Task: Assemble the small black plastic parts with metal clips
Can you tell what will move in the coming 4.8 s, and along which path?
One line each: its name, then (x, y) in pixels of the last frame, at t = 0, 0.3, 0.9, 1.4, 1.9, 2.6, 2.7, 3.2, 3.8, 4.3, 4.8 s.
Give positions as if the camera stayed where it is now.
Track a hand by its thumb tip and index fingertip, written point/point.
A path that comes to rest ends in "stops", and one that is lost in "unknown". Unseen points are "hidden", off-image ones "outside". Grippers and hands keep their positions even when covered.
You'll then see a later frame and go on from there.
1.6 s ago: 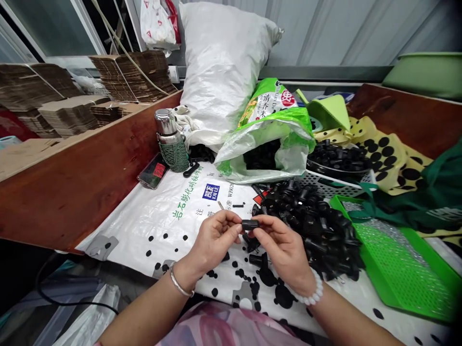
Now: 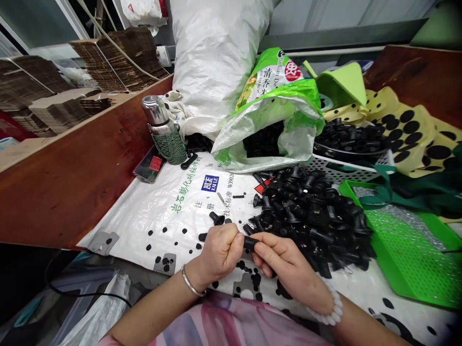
black plastic tube part: (250, 244) (250, 244) (249, 245) (248, 255) (247, 248) (251, 231) (251, 232) (251, 232) hidden hidden hidden
black plastic tube part: hidden hidden hidden hidden hidden hidden hidden hidden hidden (219, 235) (231, 242)
small dark metal clip: (238, 196) (238, 196) (238, 196) (238, 196) (238, 196) (238, 196) (238, 196) (240, 195) (195, 223) hidden hidden
left hand: (239, 235)/(233, 249) (240, 234)/(233, 251) (239, 238)/(234, 254) (237, 250)/(235, 265) (237, 240)/(232, 260) (196, 215)/(191, 228) (198, 211)/(192, 223) (238, 196)/(238, 197) (199, 226)/(196, 221) (208, 241)/(209, 236) (221, 235)/(218, 241)
right hand: (253, 244)/(243, 250) (253, 249)/(242, 243) (254, 250)/(244, 248) (251, 257)/(243, 261) (253, 255)/(242, 246) (248, 221)/(246, 216) (254, 214)/(252, 209) (272, 224)/(268, 215) (234, 229)/(235, 224) (226, 234)/(222, 227) (236, 249)/(227, 239)

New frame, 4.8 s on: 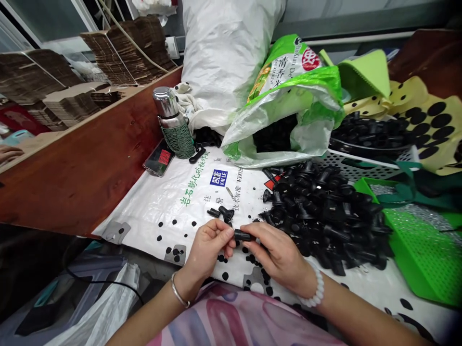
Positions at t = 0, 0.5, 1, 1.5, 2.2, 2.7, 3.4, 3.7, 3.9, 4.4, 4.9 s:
black plastic tube part: (243, 235) (240, 239) (242, 242) (242, 250) (249, 240) (233, 199) (213, 184) (214, 186) (214, 190) stops
left hand: (233, 228)/(229, 234) (229, 222)/(227, 242) (229, 237)/(233, 251) (228, 241)/(231, 256) (236, 222)/(233, 241) (236, 197)/(241, 195) (219, 183)/(220, 182) (218, 185)/(218, 184) (217, 189)/(219, 186) stops
right hand: (249, 242)/(240, 232) (247, 246)/(238, 234) (243, 241)/(240, 249) (243, 252)/(239, 255) (250, 245)/(244, 235) (247, 209)/(244, 211) unknown

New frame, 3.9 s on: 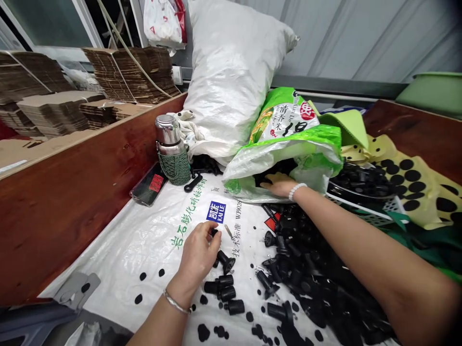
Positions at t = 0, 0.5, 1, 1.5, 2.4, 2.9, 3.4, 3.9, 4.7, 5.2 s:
black plastic disc: hidden hidden hidden hidden hidden hidden (272, 191) (255, 222) (255, 242) (255, 242)
left hand: (218, 232)/(219, 226) (214, 231)/(215, 228) (218, 232)/(217, 227) (216, 230)/(218, 228) (204, 215)/(206, 215) (205, 216)/(207, 217) (203, 215)/(205, 216) (204, 216)/(207, 216) (207, 217)/(210, 218) (208, 217)/(211, 218)
right hand: (265, 185)/(266, 180) (261, 182)/(263, 177) (253, 199)/(251, 200) (256, 181)/(258, 178) (255, 183)/(258, 178) (261, 177)/(269, 175) (265, 196)/(266, 194) (246, 230)/(245, 226) (264, 183)/(266, 185) (257, 188)/(260, 187)

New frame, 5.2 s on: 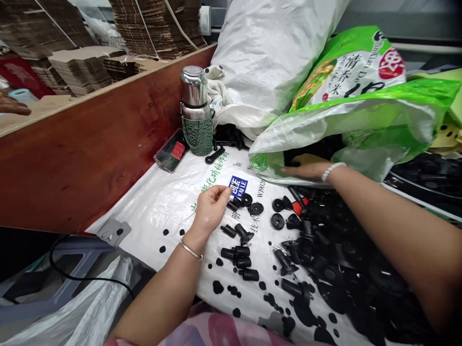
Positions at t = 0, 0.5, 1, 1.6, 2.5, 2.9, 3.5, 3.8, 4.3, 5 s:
thin silver metal clip: hidden hidden hidden hidden hidden hidden (280, 214) (268, 217) (273, 213) (316, 281)
black plastic wheel disc: hidden hidden hidden hidden (238, 199) (238, 192) (248, 202) (254, 207) (259, 214) (298, 267)
left hand: (231, 189)/(233, 191) (232, 189)/(233, 191) (231, 190)/(232, 192) (242, 206)/(237, 192) (242, 202)/(243, 194) (241, 196)/(240, 188) (248, 211)/(252, 191) (251, 216)/(260, 196) (256, 224)/(266, 203) (293, 284)/(308, 253)
right hand: (286, 168)/(288, 166) (294, 155)/(295, 153) (275, 185)/(270, 181) (263, 197)/(257, 191) (249, 215)/(250, 219) (261, 212)/(259, 216) (294, 220)/(290, 219) (276, 218)/(274, 218) (279, 215)/(278, 217) (348, 307)/(348, 313)

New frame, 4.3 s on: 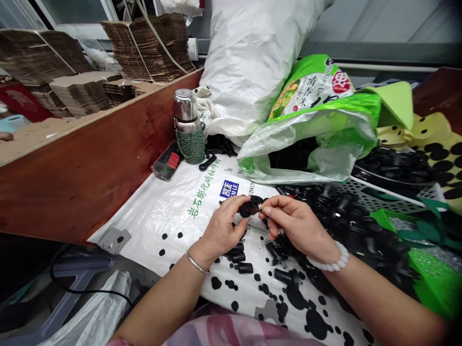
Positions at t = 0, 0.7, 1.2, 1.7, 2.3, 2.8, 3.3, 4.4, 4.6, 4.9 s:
thin silver metal clip: (258, 207) (296, 257) (310, 291) hidden hidden hidden hidden hidden hidden hidden
black plastic wheel disc: (248, 209) (279, 247) (299, 280) (296, 278) (292, 275) (287, 263) (286, 263) (293, 274) (292, 265) (296, 274)
left hand: (246, 218)/(252, 199) (277, 262)/(286, 234) (295, 295)/(309, 268) (299, 294)/(301, 262) (294, 288)/(304, 269) (272, 265)/(288, 252) (278, 266)/(283, 253) (274, 267)/(283, 265) (274, 266)/(282, 263) (278, 269)/(284, 270)
right hand: (262, 207)/(263, 210) (315, 269)/(316, 275) (339, 303)/(341, 319) (314, 292)/(307, 297) (296, 269)/(296, 276) (301, 263)/(297, 268) (305, 273)/(291, 263) (299, 289)/(294, 262) (303, 285)/(299, 258) (305, 294)/(299, 263)

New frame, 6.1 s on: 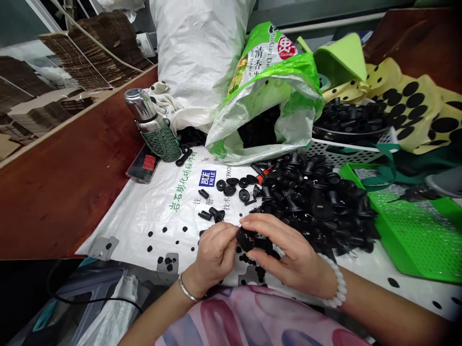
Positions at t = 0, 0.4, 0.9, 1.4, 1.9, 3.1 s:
black plastic wheel disc: (245, 238) (247, 241) (246, 243) (247, 248) (271, 225) (270, 232)
left hand: (234, 237)/(244, 232) (238, 239)/(246, 237) (239, 241)/(250, 237) (243, 245)/(251, 242) (207, 216)/(218, 206) (223, 222)/(221, 210)
right hand: (254, 250)/(245, 225) (257, 255)/(245, 229) (260, 246)/(248, 240) (259, 249)/(248, 244) (277, 225)/(273, 223) (280, 233)/(274, 229)

